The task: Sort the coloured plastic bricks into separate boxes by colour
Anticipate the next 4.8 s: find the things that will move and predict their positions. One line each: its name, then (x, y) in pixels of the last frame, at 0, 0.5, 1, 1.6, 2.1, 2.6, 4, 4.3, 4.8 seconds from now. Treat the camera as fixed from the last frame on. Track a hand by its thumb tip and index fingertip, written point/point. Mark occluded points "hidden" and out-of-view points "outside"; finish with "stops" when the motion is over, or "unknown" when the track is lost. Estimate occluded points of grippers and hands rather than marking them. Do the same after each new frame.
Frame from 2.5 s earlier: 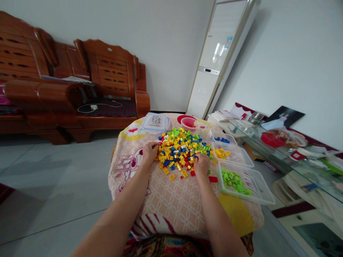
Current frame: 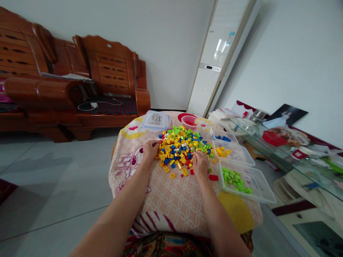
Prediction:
small blue brick: hidden hidden hidden hidden hidden hidden (185, 150) (184, 149) (196, 151)

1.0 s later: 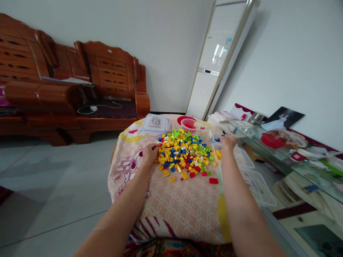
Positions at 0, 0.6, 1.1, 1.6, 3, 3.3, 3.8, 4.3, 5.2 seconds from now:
small blue brick: hidden hidden hidden hidden (185, 153) (184, 152) (196, 154) hidden hidden

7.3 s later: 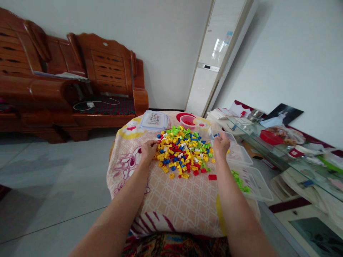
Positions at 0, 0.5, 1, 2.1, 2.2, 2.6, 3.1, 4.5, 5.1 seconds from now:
right hand: (215, 137)/(216, 133) (194, 158)/(190, 156) (185, 158)/(181, 157) unknown

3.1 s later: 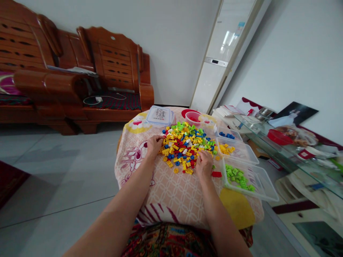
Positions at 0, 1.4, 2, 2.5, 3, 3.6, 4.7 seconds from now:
right hand: (199, 156)/(195, 153) (213, 141)/(212, 138) (184, 157)/(182, 156) (201, 150)/(202, 148) (213, 139)/(212, 136) (178, 154)/(180, 155) unknown

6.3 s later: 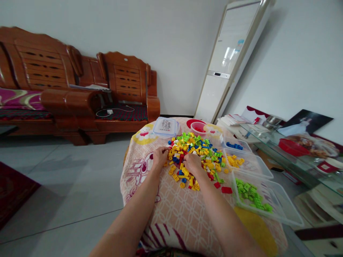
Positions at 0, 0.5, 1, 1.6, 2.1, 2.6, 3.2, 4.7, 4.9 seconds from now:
small blue brick: hidden hidden hidden (174, 160) (203, 161) hidden hidden hidden hidden
right hand: (184, 162)/(185, 162) (208, 157)/(210, 156) (214, 151)/(211, 149) (177, 162)/(173, 159) (201, 164)/(201, 159) unknown

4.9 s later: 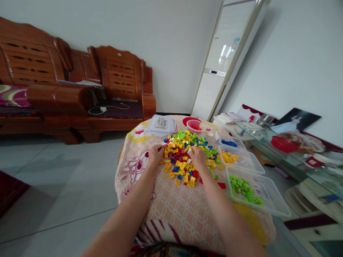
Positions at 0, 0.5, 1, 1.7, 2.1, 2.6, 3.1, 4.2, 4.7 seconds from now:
small white brick: hidden hidden hidden hidden hidden hidden hidden (194, 161) (223, 133)
right hand: (189, 152)/(190, 149) (197, 144)/(200, 142) (204, 155)/(202, 151) (198, 176)/(196, 169) (204, 166)/(202, 165) (202, 163)/(201, 164) (206, 152)/(206, 152) (195, 161)/(194, 160) (220, 139)/(221, 135)

